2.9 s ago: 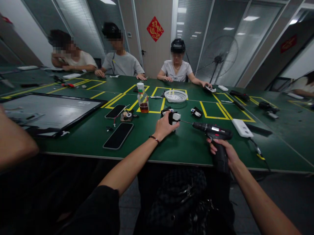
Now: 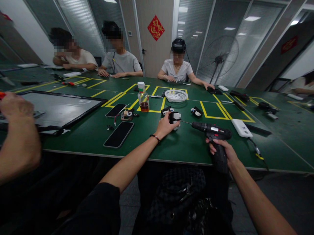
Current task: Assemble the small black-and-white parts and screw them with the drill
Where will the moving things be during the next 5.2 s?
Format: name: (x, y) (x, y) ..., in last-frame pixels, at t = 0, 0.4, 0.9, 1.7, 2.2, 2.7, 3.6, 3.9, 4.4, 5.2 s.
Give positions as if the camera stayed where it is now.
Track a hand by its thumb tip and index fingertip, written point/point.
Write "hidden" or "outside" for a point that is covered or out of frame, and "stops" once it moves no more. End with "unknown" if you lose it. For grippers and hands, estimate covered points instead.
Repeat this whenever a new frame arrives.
black cordless drill: (218, 137) (218, 137) (218, 137) (218, 137) (218, 137) (218, 137) (218, 137) (218, 137) (233, 136) (231, 129)
left hand: (179, 122)/(173, 113) (179, 122)/(172, 113) (179, 122)/(172, 113) (179, 122)/(173, 112) (179, 122)/(173, 112) (179, 122)/(172, 112) (179, 122)/(172, 112) (177, 120)/(170, 113) (175, 116)/(173, 114) (179, 118)/(175, 116)
right hand: (215, 140)/(211, 138) (215, 140)/(211, 138) (215, 140)/(211, 138) (214, 140)/(211, 138) (214, 140)/(211, 138) (214, 140)/(211, 139) (214, 140)/(211, 138) (216, 140)/(211, 140) (230, 137)/(227, 138) (199, 120)/(196, 114)

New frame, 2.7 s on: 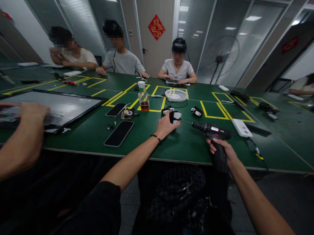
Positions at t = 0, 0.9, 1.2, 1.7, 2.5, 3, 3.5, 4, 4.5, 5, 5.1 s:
black cordless drill: (218, 137) (218, 137) (218, 137) (233, 136) (230, 129) stops
left hand: (179, 122)/(173, 112) (179, 122)/(173, 112) (177, 119)/(170, 112) (176, 115)/(173, 114) (179, 118)/(175, 115) (181, 121)/(179, 119) (181, 121)/(179, 120) (181, 122)/(173, 112) (181, 126)/(175, 114) (181, 129)/(175, 115) (180, 129)/(175, 115)
right hand: (214, 139)/(211, 138) (214, 139)/(211, 138) (216, 140)/(211, 139) (230, 137)/(227, 138) (199, 120)/(197, 113) (185, 121)/(180, 117) (186, 121)/(181, 119) (184, 121)/(183, 118) (183, 123)/(180, 120) stops

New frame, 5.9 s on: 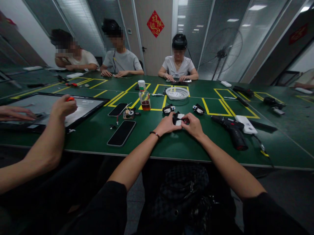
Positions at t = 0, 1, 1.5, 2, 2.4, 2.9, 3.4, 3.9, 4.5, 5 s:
right hand: (183, 123)/(183, 120) (186, 119)/(184, 119) (188, 117)/(187, 117) (185, 122)/(184, 117) stops

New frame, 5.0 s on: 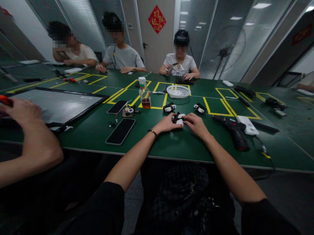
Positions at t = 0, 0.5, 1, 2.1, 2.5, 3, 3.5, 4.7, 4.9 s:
left hand: (182, 127)/(177, 115) (182, 118)/(178, 115) (183, 119)/(179, 115) (179, 115)/(178, 117) (177, 113)/(180, 119) (179, 115)/(179, 118) (180, 117)/(178, 115) stops
right hand: (186, 122)/(182, 117) (185, 123)/(180, 118) (185, 123)/(181, 118) (189, 116)/(188, 116) (191, 114)/(188, 115) (188, 118)/(187, 115) (187, 119)/(187, 118) stops

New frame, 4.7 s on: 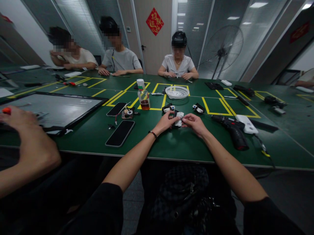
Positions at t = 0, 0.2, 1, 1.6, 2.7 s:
small black-and-white part: (178, 119) (178, 119) (177, 117) (178, 116) (186, 114)
right hand: (184, 120)/(185, 119) (184, 120)/(184, 118) (185, 120)/(184, 117) (188, 116)/(186, 116) (226, 144)/(222, 142)

